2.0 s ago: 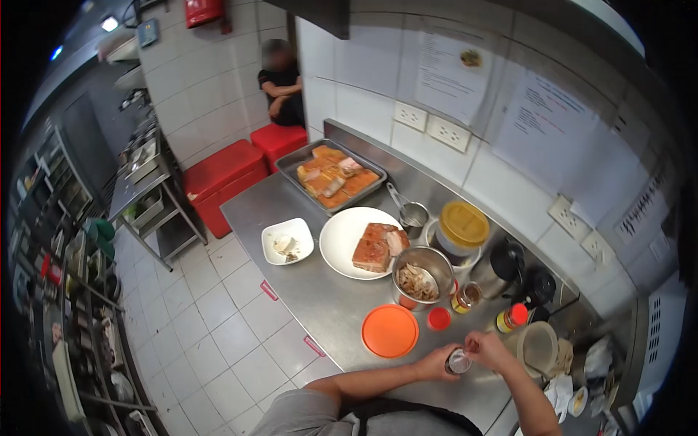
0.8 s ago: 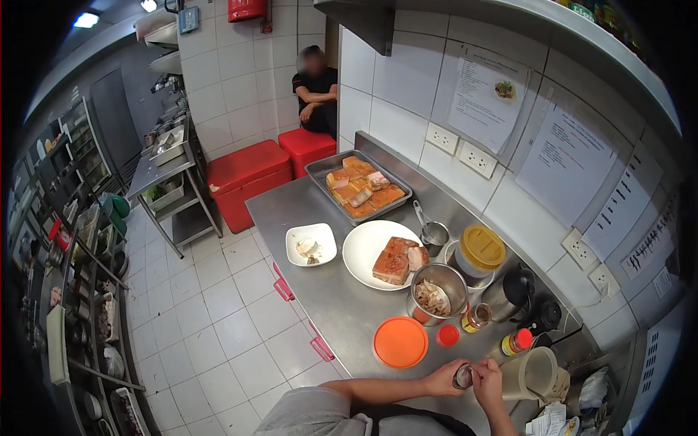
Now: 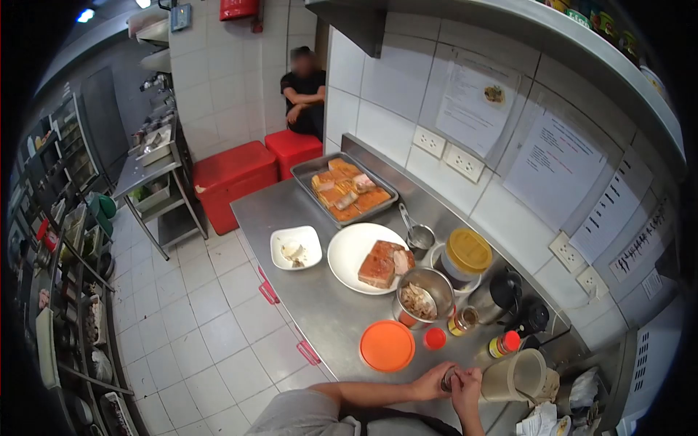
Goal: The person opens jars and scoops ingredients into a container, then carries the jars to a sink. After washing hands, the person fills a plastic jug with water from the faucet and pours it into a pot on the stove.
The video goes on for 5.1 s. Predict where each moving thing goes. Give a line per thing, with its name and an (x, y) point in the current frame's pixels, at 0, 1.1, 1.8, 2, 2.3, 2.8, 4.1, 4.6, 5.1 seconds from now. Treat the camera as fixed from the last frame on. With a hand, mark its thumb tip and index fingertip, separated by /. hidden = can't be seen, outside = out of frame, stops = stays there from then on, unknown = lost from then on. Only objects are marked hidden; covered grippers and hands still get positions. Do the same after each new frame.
foil jar seal: (450, 378) (453, 376) (452, 379) (451, 380) (452, 380) (453, 380) (458, 369) (458, 371) (471, 373)
right hand: (455, 379)/(457, 372) (456, 380)/(459, 369) (463, 375)/(465, 373) (461, 374)/(465, 374) (461, 375)/(464, 373) (464, 375)/(467, 373) (452, 385)/(457, 381) (459, 381)/(460, 379) (480, 371)/(477, 373)

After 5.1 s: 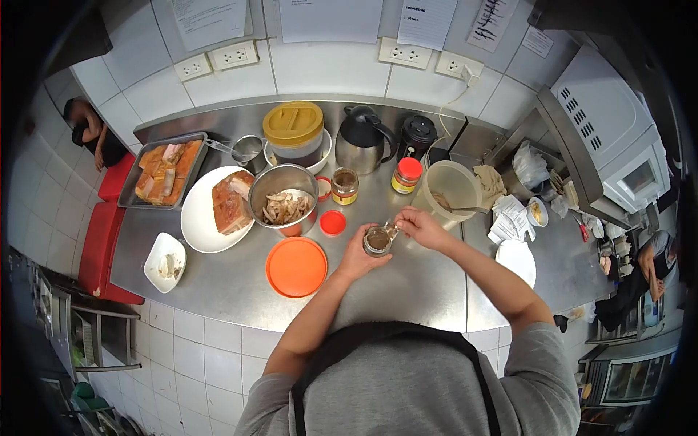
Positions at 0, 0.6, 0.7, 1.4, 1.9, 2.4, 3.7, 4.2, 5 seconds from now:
glass jar of brown paste with yellow label: (377, 242) (375, 243) (375, 243) (355, 255) (355, 255) (355, 255) (373, 244) (366, 248) (372, 243)
foil jar seal: (390, 230) (375, 215) (369, 208) (216, 247) (162, 264) hidden hidden hidden hidden
left hand: (389, 255)/(377, 226) (389, 259)/(374, 229) (388, 257)/(374, 227) (244, 313)/(230, 303) (218, 325)/(211, 318) (329, 284)/(315, 255) (387, 258)/(359, 221) stops
right hand: (397, 223)/(398, 226) (374, 203)/(373, 208) (370, 196)/(369, 201) (213, 239)/(213, 238) (167, 260)/(157, 247) (323, 207)/(320, 200) (394, 258)/(393, 260) (370, 246)/(368, 243) (405, 229)/(403, 228)

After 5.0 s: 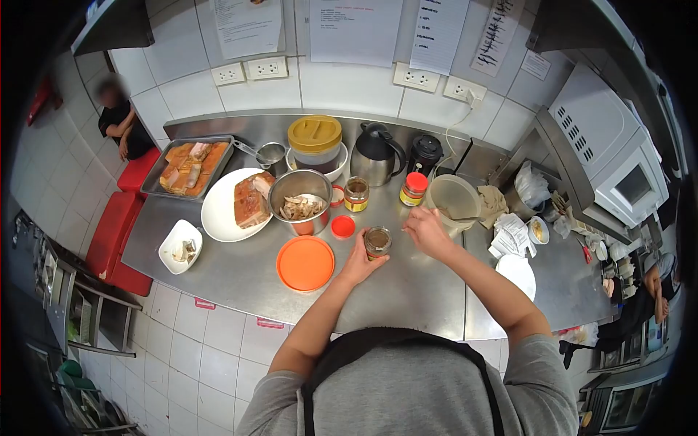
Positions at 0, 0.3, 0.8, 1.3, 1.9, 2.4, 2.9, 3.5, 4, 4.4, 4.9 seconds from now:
glass jar of brown paste with yellow label: (377, 243) (376, 243) (377, 243) (376, 243) (371, 242) (367, 241) (367, 241) (381, 240) (432, 180) (457, 174) (456, 166)
metal spoon: (465, 219) (465, 219) (465, 219) (465, 219) (465, 219) (465, 219) (465, 219) (471, 197) (478, 175) (487, 180) (477, 171)
left hand: (389, 258)/(368, 227) (387, 259)/(367, 227) (387, 259)/(366, 228) (388, 258)/(365, 228) (287, 304)/(276, 283) (236, 325)/(228, 314) (312, 284)/(308, 259) (390, 256)/(377, 225) (428, 199)/(426, 167) (446, 191)/(446, 161) (444, 182)/(452, 152)
right hand: (408, 232)/(406, 231) (388, 224)/(389, 223) (390, 231)/(391, 229) (396, 248)/(397, 247) (223, 231)/(224, 231) (194, 241)/(186, 236) (313, 187)/(316, 160) (454, 215)/(454, 212) (500, 187)/(496, 182) (506, 196)/(504, 191) (490, 188)/(488, 184)

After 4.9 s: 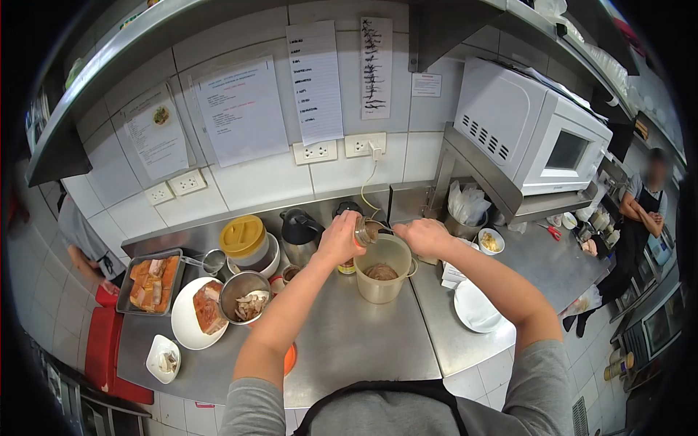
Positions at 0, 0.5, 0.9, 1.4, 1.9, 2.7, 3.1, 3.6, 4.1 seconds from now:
glass jar of brown paste with yellow label: (364, 232) (360, 234) (361, 240) (364, 230) (368, 223) (368, 228) (373, 226) (367, 226) (376, 224)
metal spoon: (385, 229) (399, 242) (399, 272) (397, 237) (390, 236) (401, 258) (394, 239) (396, 252) (394, 240)
left hand: (362, 249)/(359, 218) (349, 244)/(357, 218) (357, 256)/(359, 223) (370, 236)/(358, 213) (364, 208)/(367, 210) (372, 221)/(356, 212) (365, 213)/(374, 210) (364, 208)/(365, 207) (368, 210)/(374, 209)
right hand: (406, 238)/(404, 234) (403, 246)/(400, 254) (420, 269)/(414, 260) (409, 248)/(409, 246) (396, 239)/(400, 239) (413, 269)/(418, 269) (398, 249)/(404, 249) (408, 263)/(411, 263) (398, 247)/(402, 249)

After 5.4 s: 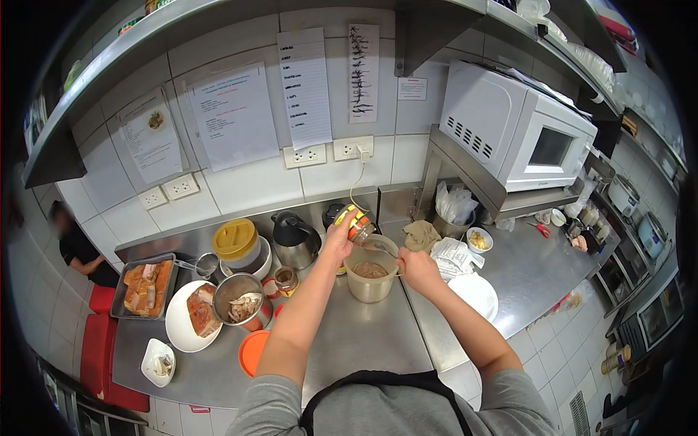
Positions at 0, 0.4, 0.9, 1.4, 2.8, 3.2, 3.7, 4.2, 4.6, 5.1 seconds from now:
glass jar of brown paste with yellow label: (356, 225) (356, 221) (353, 223) (364, 225) (361, 219) (360, 223) (339, 262) (322, 296) (322, 285) (322, 285)
metal spoon: (385, 252) (384, 239) (387, 259) hidden hidden hidden hidden (383, 272) stops
left hand: (355, 209)/(356, 212) (355, 209)/(357, 211) (352, 209)/(355, 213) (367, 210)/(367, 213) (356, 215)/(360, 214) (357, 209)/(362, 211) (310, 264)/(331, 256) (307, 299)/(328, 291) (293, 312)/(291, 305) (341, 259)/(344, 236)
right hand: (398, 262)/(403, 259) (395, 252)/(400, 252) (400, 267)/(404, 265) (385, 244)/(390, 244) (407, 269)/(408, 266) (393, 253)/(392, 250) (383, 264)/(385, 257) (390, 255)/(395, 243) (388, 274)/(387, 259) (358, 321)/(353, 309)

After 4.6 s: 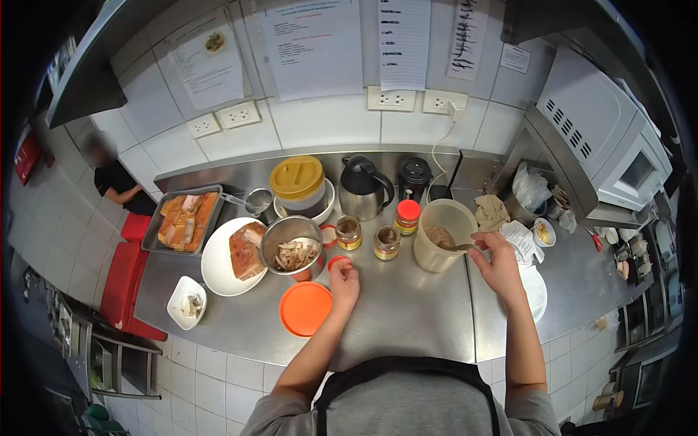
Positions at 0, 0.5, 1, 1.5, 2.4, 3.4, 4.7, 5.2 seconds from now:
yellow-labelled jar with red lid: (407, 217) (411, 218) (413, 199) (403, 292) (402, 290) (400, 290) (358, 308) (335, 311)
left hand: (351, 269)/(349, 261) (411, 219)/(419, 195) (415, 208)/(411, 174) (404, 307)/(407, 273) (394, 300)/(393, 294) (306, 289)/(301, 287) (333, 307)/(332, 301) (277, 290)/(277, 286)
right hand: (473, 253)/(475, 237) (418, 291)/(415, 277) (430, 299)/(431, 270) (390, 318)/(417, 262) (387, 308)/(418, 259) (395, 303)/(411, 255) (355, 324)/(362, 258) (340, 325)/(337, 267)

